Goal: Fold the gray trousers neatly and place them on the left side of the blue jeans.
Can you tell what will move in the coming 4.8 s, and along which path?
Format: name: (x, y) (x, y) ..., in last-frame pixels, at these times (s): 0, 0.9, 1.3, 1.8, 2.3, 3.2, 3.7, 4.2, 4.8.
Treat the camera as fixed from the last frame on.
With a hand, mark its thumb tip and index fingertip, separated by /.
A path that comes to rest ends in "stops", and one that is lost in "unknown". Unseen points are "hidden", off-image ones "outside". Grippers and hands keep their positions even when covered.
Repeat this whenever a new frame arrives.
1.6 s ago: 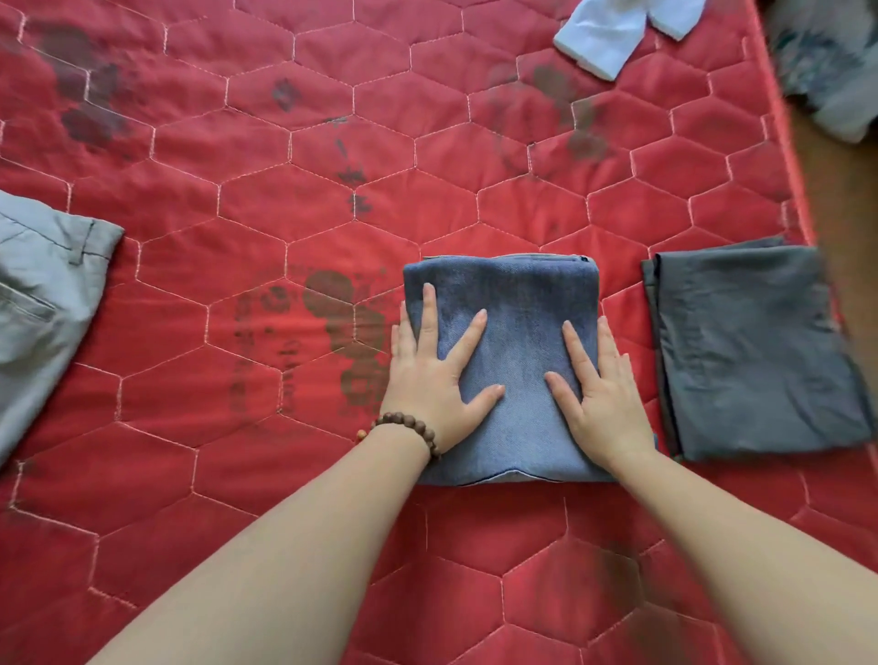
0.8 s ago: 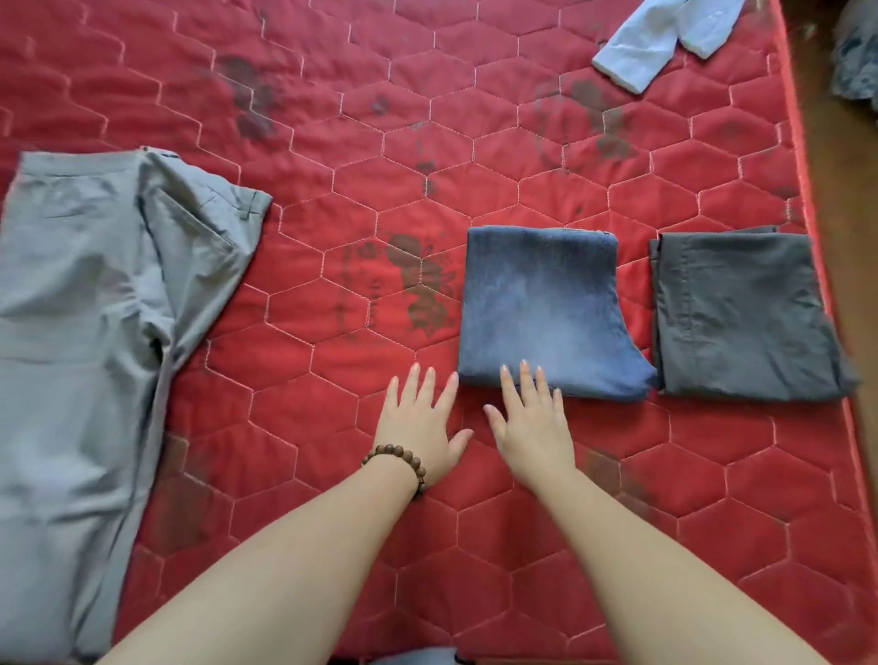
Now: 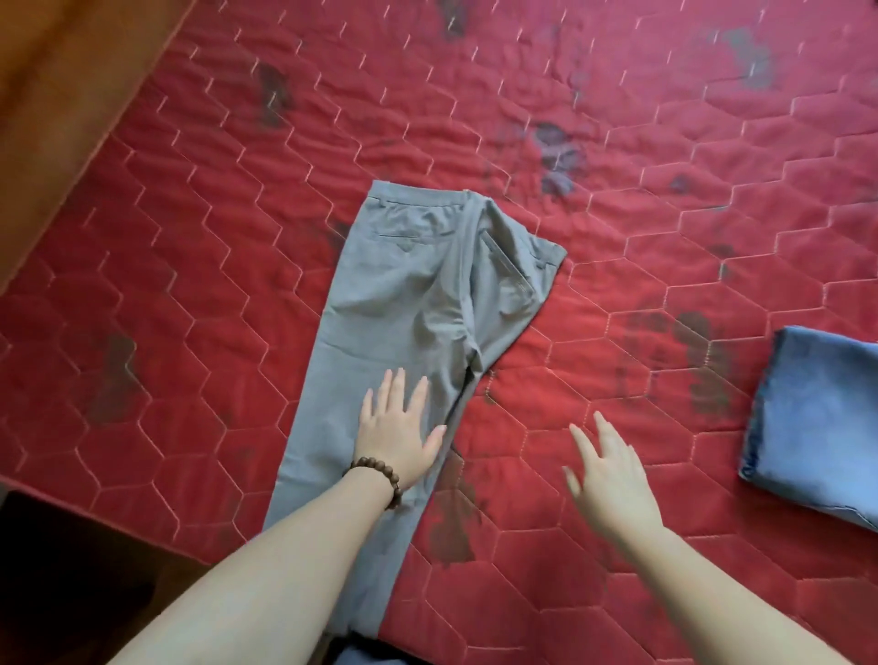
gray trousers: (409, 350) (416, 335) (416, 359) (461, 452) (495, 453) (495, 453) (541, 545) hidden hidden
left hand: (440, 421)/(421, 372) (402, 337)/(375, 295) (426, 395)/(405, 345) (494, 523)/(477, 460) (514, 391)/(478, 331) (501, 358)/(492, 347) (628, 461)/(672, 370) unknown
right hand: (564, 460)/(575, 418) (471, 339)/(473, 296) (477, 374)/(472, 329) (524, 514)/(522, 460) (564, 392)/(602, 353) (540, 373)/(566, 341) (623, 332)/(597, 345) unknown

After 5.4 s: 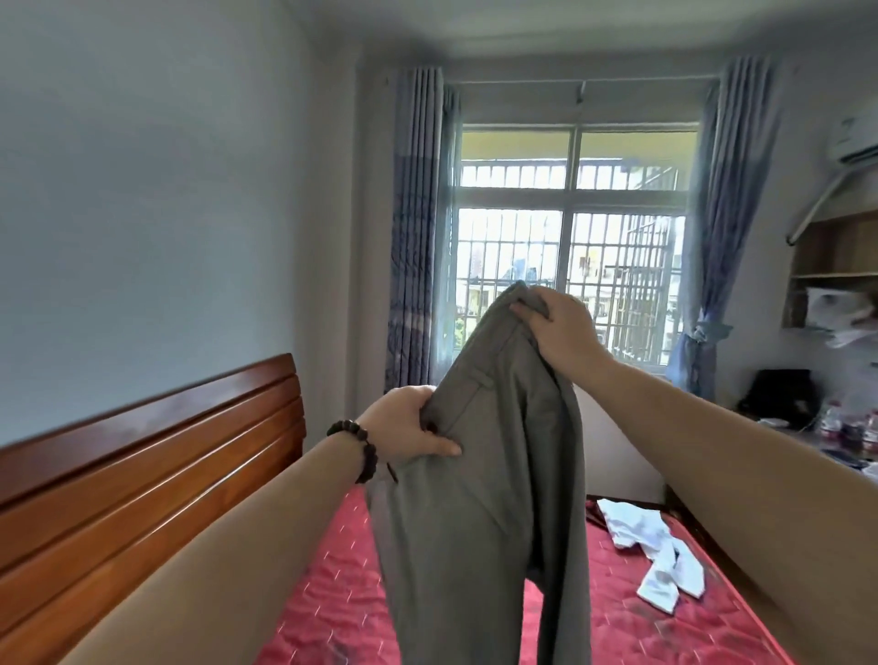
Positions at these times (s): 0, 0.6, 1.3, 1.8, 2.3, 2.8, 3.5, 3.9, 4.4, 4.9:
gray trousers: (480, 521) (548, 526) (509, 529) (517, 516) (496, 473) (479, 481) (535, 579) (583, 629) outside outside
left hand: (458, 449)/(454, 414) (410, 467)/(407, 458) (419, 387)/(433, 387) (512, 356)/(515, 352) (451, 308)/(460, 305) (419, 377)/(427, 380) (460, 383)/(479, 393) (475, 385)/(488, 389) (435, 522)/(436, 510) (437, 527)/(438, 517)
right hand: (513, 301)/(516, 311) (640, 327)/(646, 333) (615, 374)/(604, 374) (545, 335)/(501, 347) (552, 366)/(541, 356) (536, 391)/(526, 380) (624, 414)/(626, 402) (656, 401)/(664, 395) (543, 530)/(545, 508) (518, 536)/(521, 521)

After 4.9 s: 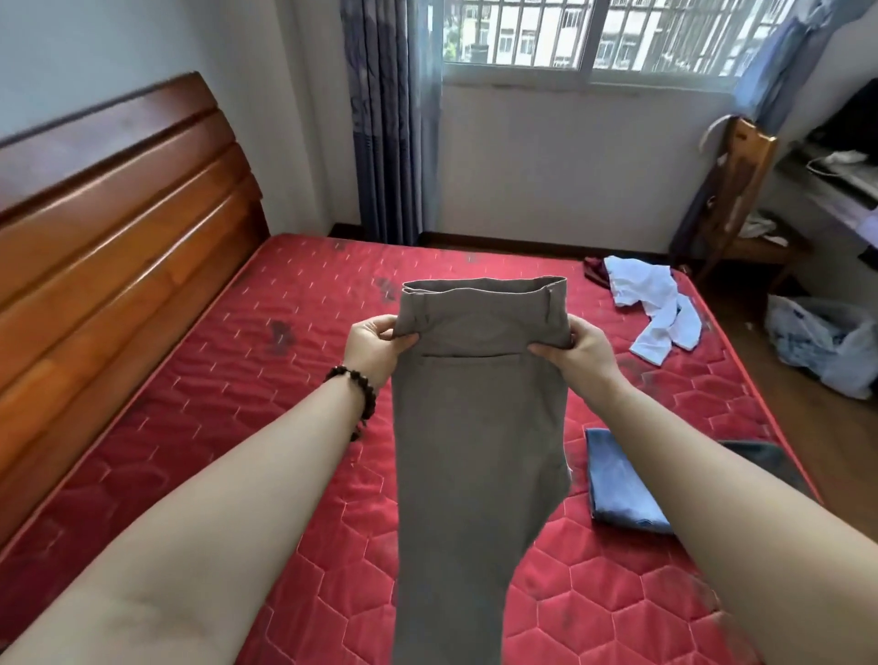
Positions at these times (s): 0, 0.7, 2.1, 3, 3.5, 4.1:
gray trousers: (476, 480) (462, 448) (467, 495) (465, 505) stops
left hand: (413, 344)/(415, 331) (425, 343)/(425, 337) (462, 416)/(460, 397) (455, 550)/(454, 523) (437, 658)/(437, 621) (422, 653)/(427, 614)
right hand: (530, 353)/(535, 332) (488, 344)/(492, 339) (465, 414)/(467, 396) (461, 553)/(465, 528) (444, 658)/(450, 623) (458, 662)/(460, 626)

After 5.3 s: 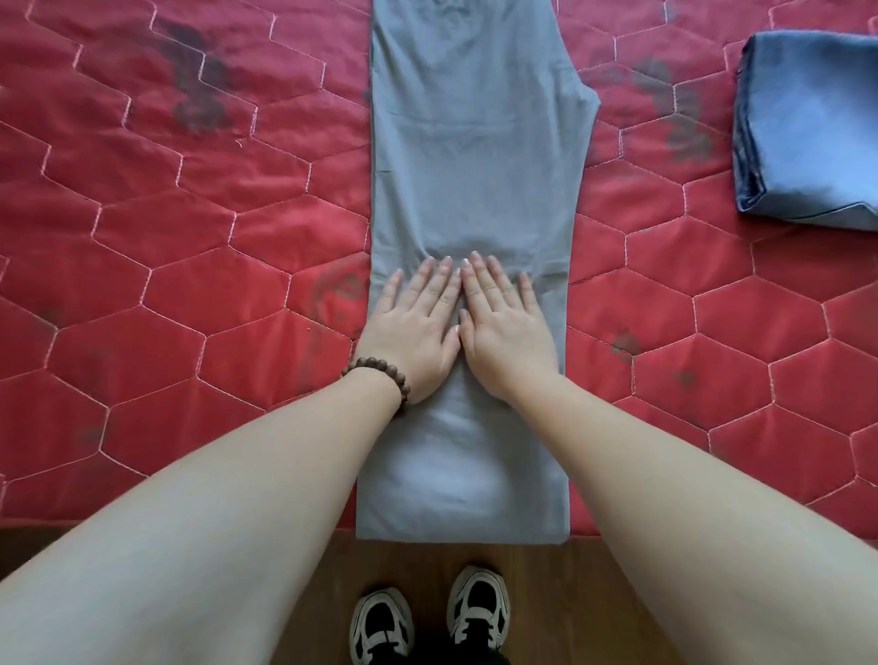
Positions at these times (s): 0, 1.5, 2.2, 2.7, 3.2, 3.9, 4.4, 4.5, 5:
gray trousers: (473, 233) (473, 233) (472, 211) (462, 221) (468, 232) (476, 217) (469, 208) (471, 210) (474, 186)
left hand: (456, 322)/(452, 265) (364, 501)/(419, 439) (392, 194)/(404, 207) (370, 205)/(394, 167) (382, 161)/(392, 130) (415, 36)/(414, 34) (395, 43)/(392, 50) (395, 41)/(392, 41) (389, 49)/(392, 74)
right hand: (463, 311)/(467, 260) (571, 496)/(514, 445) (587, 202)/(583, 214) (581, 231)/(516, 179) (537, 130)/(545, 138) (544, 20)/(538, 29) (515, 41)/(530, 53) (517, 43)/(526, 57) (521, 52)/(552, 53)

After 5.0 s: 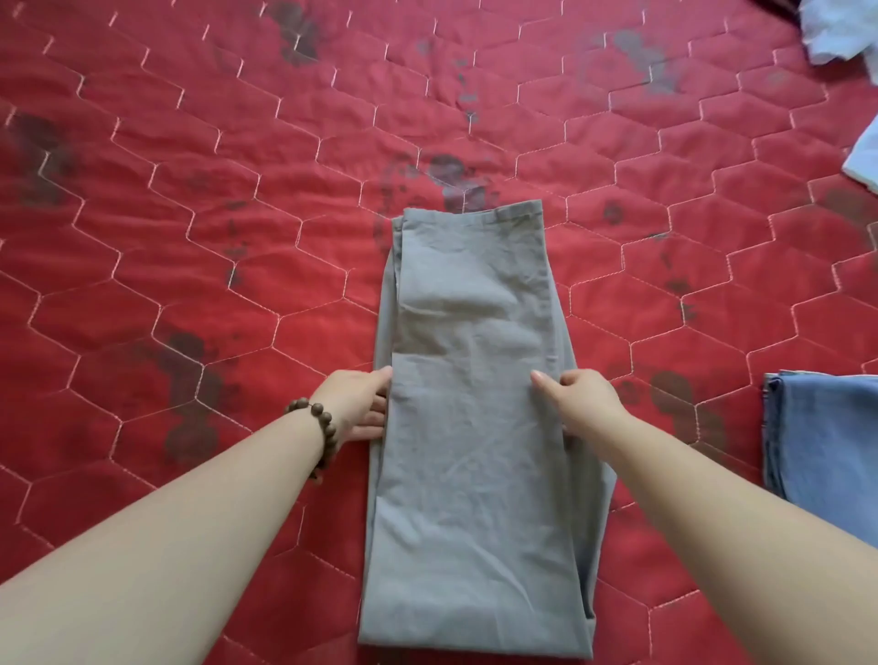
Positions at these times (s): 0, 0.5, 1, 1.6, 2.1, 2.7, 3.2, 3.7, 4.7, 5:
gray trousers: (480, 425) (479, 414) (480, 478) (481, 485) (478, 462) (481, 467) stops
left hand: (394, 368)/(396, 394) (354, 495)/(383, 548) (355, 595)/(393, 652) (398, 348)/(407, 358) (411, 307)/(408, 315) (379, 317)/(376, 292) (466, 349)/(462, 299) (470, 420)/(466, 366) outside/(423, 604) (442, 556)/(437, 488)
right hand: (532, 372)/(565, 396) (543, 555)/(544, 574) outside (531, 361)/(527, 363) (513, 300)/(514, 298) (536, 311)/(550, 288) (467, 334)/(474, 290) (472, 397)/(479, 352) outside/(556, 603) (450, 537)/(457, 471)

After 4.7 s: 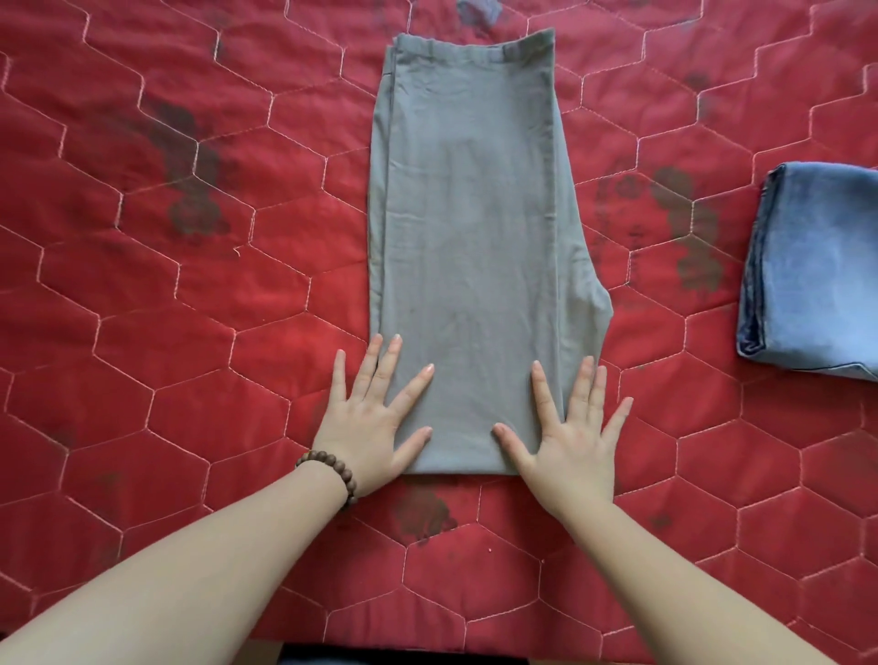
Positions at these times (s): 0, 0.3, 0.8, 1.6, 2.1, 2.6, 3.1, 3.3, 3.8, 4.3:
gray trousers: (476, 261) (476, 261) (476, 261) (490, 166) (484, 148) (486, 144) (480, 146) (480, 146) (480, 146) (491, 180)
left hand: (429, 425)/(422, 364) (441, 320)/(437, 264) (363, 302)/(413, 279) (363, 211)/(398, 228) (395, 143)/(404, 136) (385, 126)/(383, 138) (475, 141)/(475, 81) (466, 129)/(462, 72) (456, 116)/(442, 64) (455, 189)/(429, 143)
right hand: (501, 421)/(540, 363) (448, 307)/(457, 251) (608, 344)/(577, 295) (556, 221)/(554, 217) (560, 174)/(558, 168) (563, 168)/(575, 165) (489, 151)/(498, 103) (493, 151)/(505, 106) (502, 143)/(516, 98) (530, 177)/(551, 133)

